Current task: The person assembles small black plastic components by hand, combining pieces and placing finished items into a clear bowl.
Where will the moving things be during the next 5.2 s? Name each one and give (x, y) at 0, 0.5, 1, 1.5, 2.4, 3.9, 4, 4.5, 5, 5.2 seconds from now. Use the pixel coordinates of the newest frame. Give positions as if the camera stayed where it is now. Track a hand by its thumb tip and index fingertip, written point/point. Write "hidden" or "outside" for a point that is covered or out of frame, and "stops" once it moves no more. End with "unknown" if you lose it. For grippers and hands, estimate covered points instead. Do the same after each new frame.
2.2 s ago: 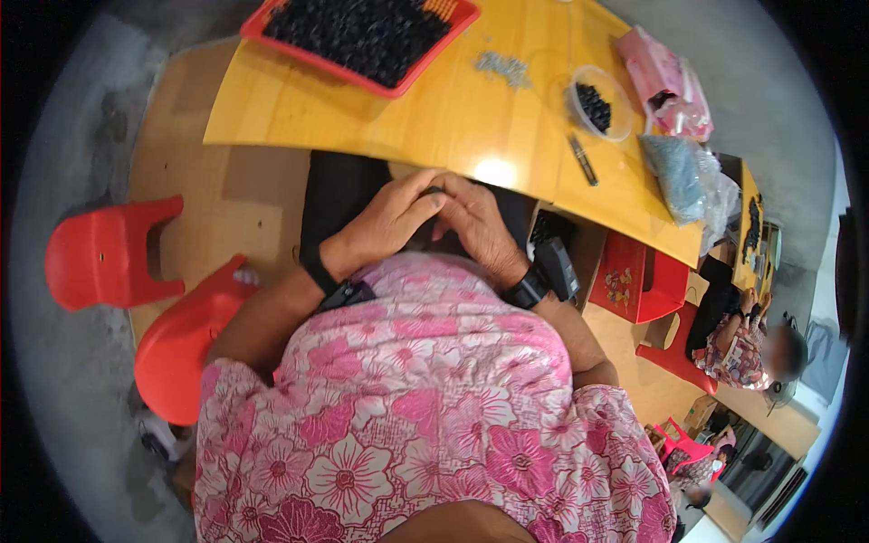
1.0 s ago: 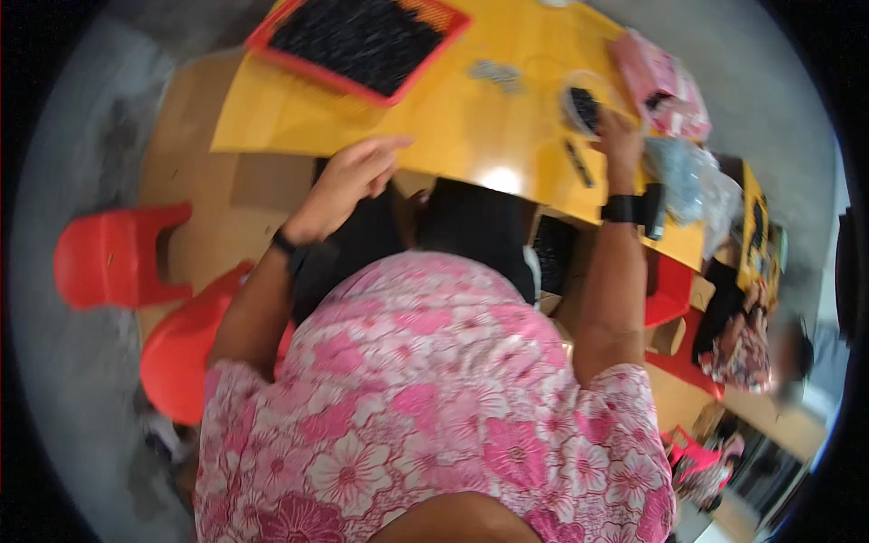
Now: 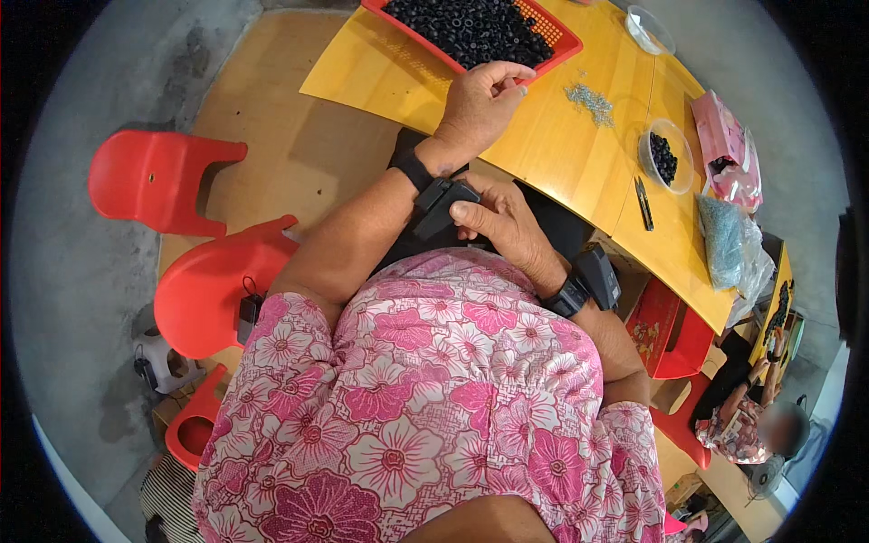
left hand: (520, 88)/(529, 76) (527, 91)/(537, 78) (522, 76)/(528, 63) (523, 90)/(533, 79) (544, 125)/(556, 121) (543, 89)/(551, 87) (529, 67)/(540, 64) (500, 61)/(511, 59) (476, 60)/(487, 47) (474, 60)/(483, 51)
right hand: (449, 210)/(444, 206) (454, 205)/(458, 189) (457, 202)/(463, 191) (455, 206)/(456, 207) (454, 201)/(452, 199) (435, 173)/(429, 173) (434, 176)/(427, 174) (439, 175)/(437, 170) (531, 182)/(523, 172) (529, 182)/(521, 172)

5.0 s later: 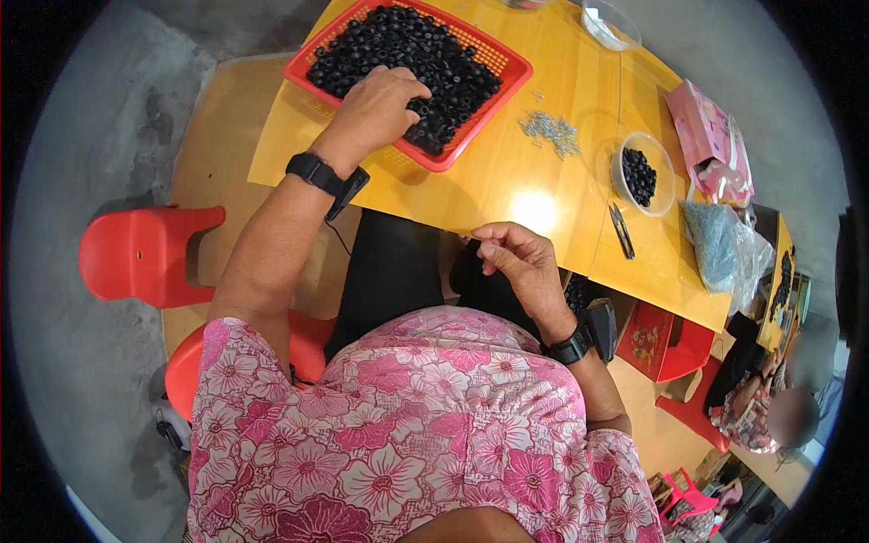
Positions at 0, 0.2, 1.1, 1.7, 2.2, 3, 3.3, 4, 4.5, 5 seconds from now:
round black plastic housing: hidden (411, 105) (482, 236) (483, 254) (472, 258) (455, 231) (443, 239) (451, 230) (449, 231) (457, 227)
left hand: (412, 112)/(422, 95) (410, 112)/(419, 99) (480, 230)/(492, 234) (465, 253)/(486, 251) (462, 254)/(480, 254) (452, 235)/(451, 232) (441, 242)/(442, 237) (443, 231)/(451, 230) (439, 231)/(447, 229) (444, 228)/(454, 228)
right hand: (486, 249)/(477, 238) (485, 248)/(476, 237) (478, 254)/(481, 224) (482, 265)/(480, 242) (473, 268)/(471, 245) (526, 187)/(528, 171) (534, 154)/(540, 144) (530, 186)/(535, 182) (520, 192)/(524, 189) (487, 235)/(486, 213)

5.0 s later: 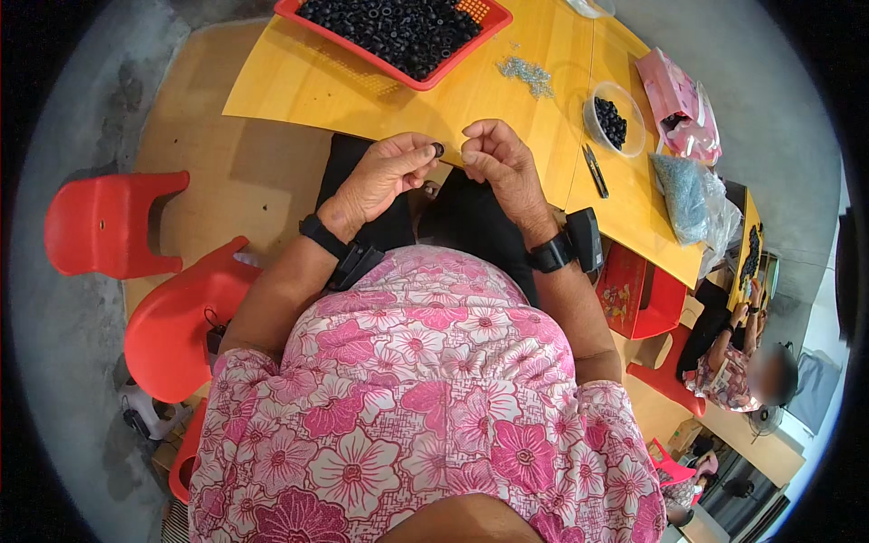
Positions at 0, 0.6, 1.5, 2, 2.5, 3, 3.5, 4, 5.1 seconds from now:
round black plastic housing: (437, 149) (442, 170) (441, 161) (409, 162) (411, 163) (412, 161) (413, 161) (416, 162) (457, 163)
small metal spring: (459, 151) (449, 171) (442, 161) (412, 165) (415, 162) (415, 161) (417, 161) (419, 164) hidden
small black plastic insert: hidden hidden hidden hidden hidden hidden hidden (420, 36) (478, 162)
left hand: (425, 149)/(435, 151) (438, 171)/(443, 171) (430, 155)/(442, 160) (402, 162)/(411, 163) (401, 162)/(411, 165) (404, 165)/(412, 162) (404, 160)/(413, 162) (409, 164)/(418, 160) (446, 165)/(456, 161)
right hand: (468, 155)/(468, 135) (456, 166)/(454, 147) (442, 173)/(439, 154) (466, 95)/(457, 83) (437, 44)/(430, 33) (419, 58)/(410, 45) (423, 57)/(415, 41) (423, 38)/(422, 35) (478, 173)/(476, 151)

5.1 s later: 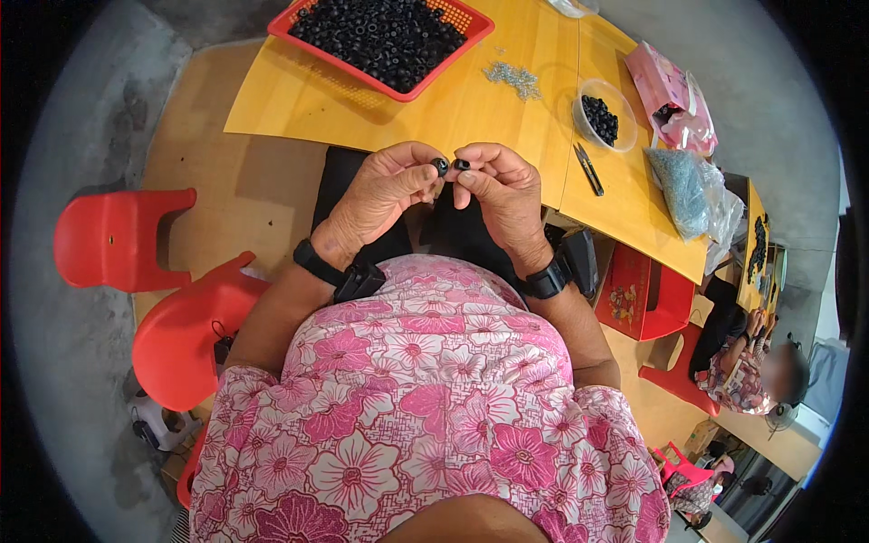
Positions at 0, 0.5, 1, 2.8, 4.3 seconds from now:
small black plastic insert: (462, 164) (453, 170) (469, 164) (453, 176) (445, 174)
left hand: (429, 169)/(440, 164) (426, 170)/(437, 165) (421, 170)/(431, 166) (438, 184)/(443, 179) (437, 179)/(436, 177)

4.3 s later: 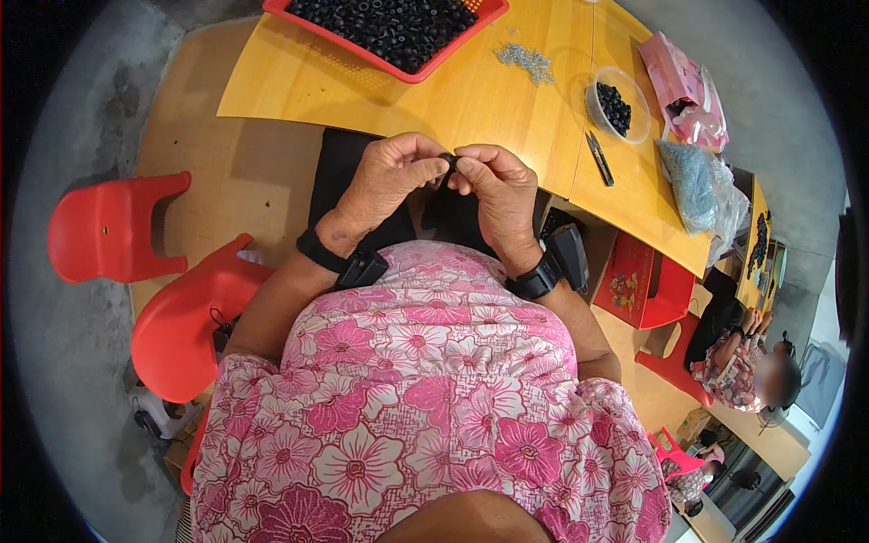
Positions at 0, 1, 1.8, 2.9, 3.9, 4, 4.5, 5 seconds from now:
left hand: (447, 167)/(445, 164) (443, 161)/(443, 160) (439, 154)/(445, 158) (442, 163)/(444, 155) (428, 160)/(434, 148) (429, 159)/(434, 147) (431, 160)/(436, 148) (448, 168)/(456, 145)
right hand: (463, 162)/(460, 154) (457, 162)/(454, 149) (462, 159)/(458, 146) (469, 156)/(443, 168) (463, 149)/(439, 165) (462, 148)/(439, 164) (465, 150)/(446, 165) (445, 165)/(429, 163)

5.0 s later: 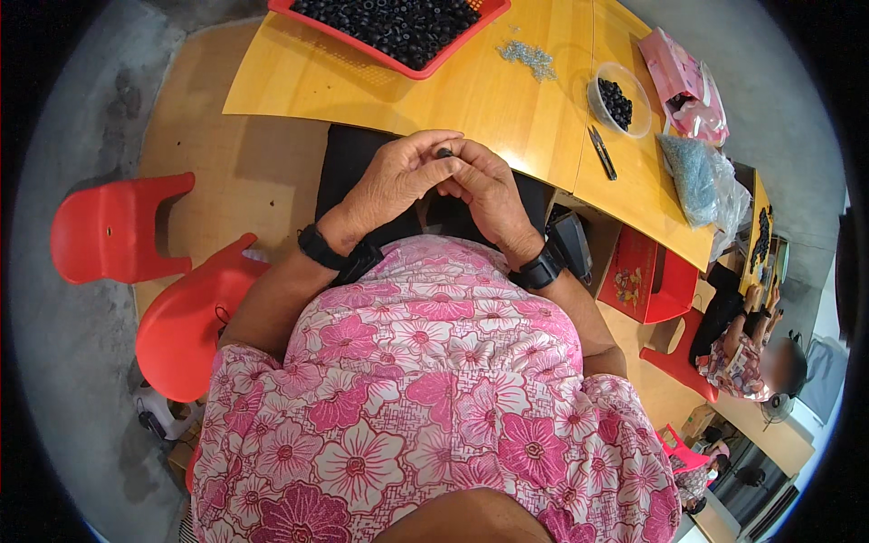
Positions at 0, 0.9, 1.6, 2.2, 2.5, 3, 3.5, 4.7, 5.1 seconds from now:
round black plastic housing: (444, 153) (452, 144) (450, 141) (448, 150) (446, 148) (563, 101) hidden hidden hidden
left hand: (455, 161)/(463, 139) (445, 146)/(460, 135) (437, 142)/(449, 135) (458, 157)/(464, 137) (451, 155)/(456, 135) (417, 138)/(432, 120) (396, 148)/(407, 134) (394, 146)/(406, 136) (411, 132)/(425, 119)
right hand: (452, 158)/(436, 156) (469, 143)/(445, 146) (475, 139)/(448, 147) (454, 154)/(445, 151) (452, 153)/(442, 151) (576, 106)/(556, 103) (603, 70)/(605, 61) (441, 42)/(442, 42) (472, 115)/(458, 100)

